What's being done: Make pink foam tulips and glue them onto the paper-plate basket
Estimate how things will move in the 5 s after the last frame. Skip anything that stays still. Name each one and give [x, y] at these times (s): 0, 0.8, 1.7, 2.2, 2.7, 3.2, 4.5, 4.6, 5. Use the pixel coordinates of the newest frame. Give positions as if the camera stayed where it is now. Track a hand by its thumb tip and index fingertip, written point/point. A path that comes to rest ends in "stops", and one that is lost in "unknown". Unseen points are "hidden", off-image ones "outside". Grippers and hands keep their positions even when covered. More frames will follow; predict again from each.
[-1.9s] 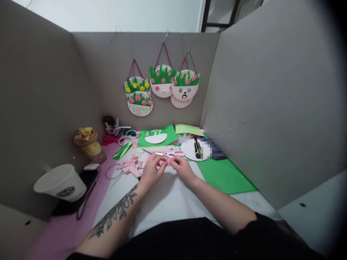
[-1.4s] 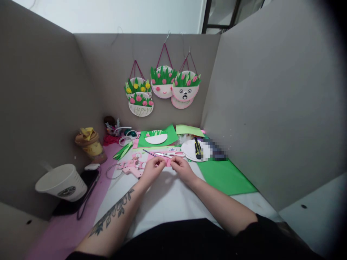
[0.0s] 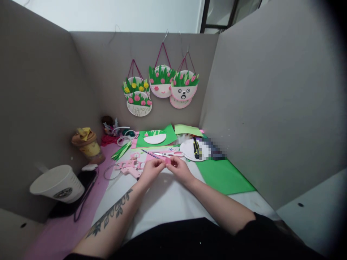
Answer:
pink hot glue gun: [127, 169] [127, 169] [127, 169] [127, 169] [127, 169] [127, 169] [135, 171] [135, 172] [129, 170]
left hand: [167, 163]/[166, 165] [167, 163]/[166, 166] [164, 165]/[164, 167] [165, 162]/[165, 164] [166, 163]/[164, 166] [167, 164]/[165, 168] [137, 168]/[138, 170] [136, 169]/[138, 171] [122, 161]/[128, 158]

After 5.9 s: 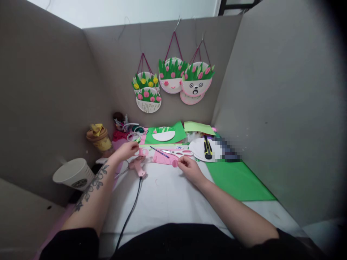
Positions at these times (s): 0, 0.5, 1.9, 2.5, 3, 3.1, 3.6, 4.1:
pink foam tulip: [175, 164] [175, 164] [177, 161] [187, 157] [197, 171] stops
pink hot glue gun: [137, 166] [137, 166] hidden [155, 156] [167, 173] [167, 173] [171, 177] [172, 178]
small pink foam offcut: [143, 152] [143, 145] hidden [144, 151] stops
right hand: [177, 163]/[179, 165] [177, 163]/[179, 166] [180, 161]/[182, 163] [187, 159]/[188, 161] [188, 168]/[192, 171] [188, 170]/[192, 171] [190, 173]/[192, 172] [192, 173]/[193, 173]

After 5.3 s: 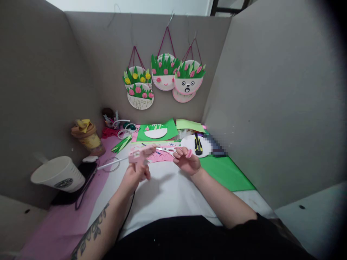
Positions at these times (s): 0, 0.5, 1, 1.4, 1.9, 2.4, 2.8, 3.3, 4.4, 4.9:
pink foam tulip: [189, 154] [181, 152] [174, 151] [158, 126] [152, 128] [155, 124] [160, 111] [153, 131] [156, 130] [157, 131]
pink hot glue gun: [141, 156] [132, 160] [125, 162] stops
paper-plate basket with green leaves: [156, 131] [156, 131] [156, 131] [156, 131] [156, 131] [153, 132] [154, 127] [152, 142] [153, 143] [155, 144]
left hand: [150, 164]/[148, 173] [139, 163]/[140, 163] [140, 174]/[139, 164] [152, 155]/[156, 151] [149, 148]/[152, 148] [149, 135]/[148, 134] [145, 136]/[143, 138] [144, 148]/[142, 151] [145, 152]/[144, 154] [147, 152]/[146, 154]
right hand: [186, 155]/[186, 156] [181, 153]/[181, 154] [175, 152]/[177, 154] [157, 127]/[159, 128] [154, 126]/[152, 127] [157, 123]/[155, 124] [163, 109]/[163, 111] [157, 129]/[157, 132] [159, 130]/[159, 133] [160, 131]/[161, 134]

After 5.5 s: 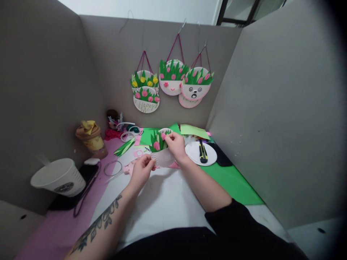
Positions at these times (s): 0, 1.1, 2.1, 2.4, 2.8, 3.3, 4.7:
pink foam tulip: [164, 136] [161, 135] [160, 135] [159, 136] [159, 136] [150, 131] [157, 133]
paper-plate basket with green leaves: [162, 149] [160, 149] [160, 149] [160, 149] [160, 149] [154, 142] [155, 145]
left hand: [156, 160]/[154, 163] [154, 158]/[151, 160] [153, 158]/[151, 161] [153, 158]/[151, 162] [153, 158]/[150, 161] [140, 152]/[138, 154] [144, 154]/[144, 156]
right hand: [166, 136]/[166, 140] [166, 137]/[164, 137] [164, 139]/[157, 137] [164, 139]/[157, 137] [163, 141]/[157, 139] [176, 132]/[173, 129] [158, 145]/[154, 136]

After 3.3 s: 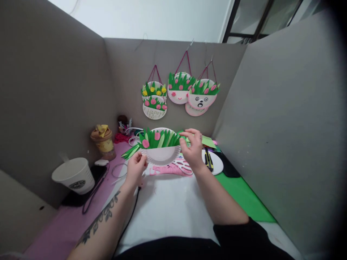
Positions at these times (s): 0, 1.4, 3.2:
left hand: [147, 156]/[145, 157] [151, 158]/[151, 159] [134, 155]/[136, 152]
right hand: [182, 138]/[179, 135] [165, 149]/[162, 141] [173, 144]/[174, 144]

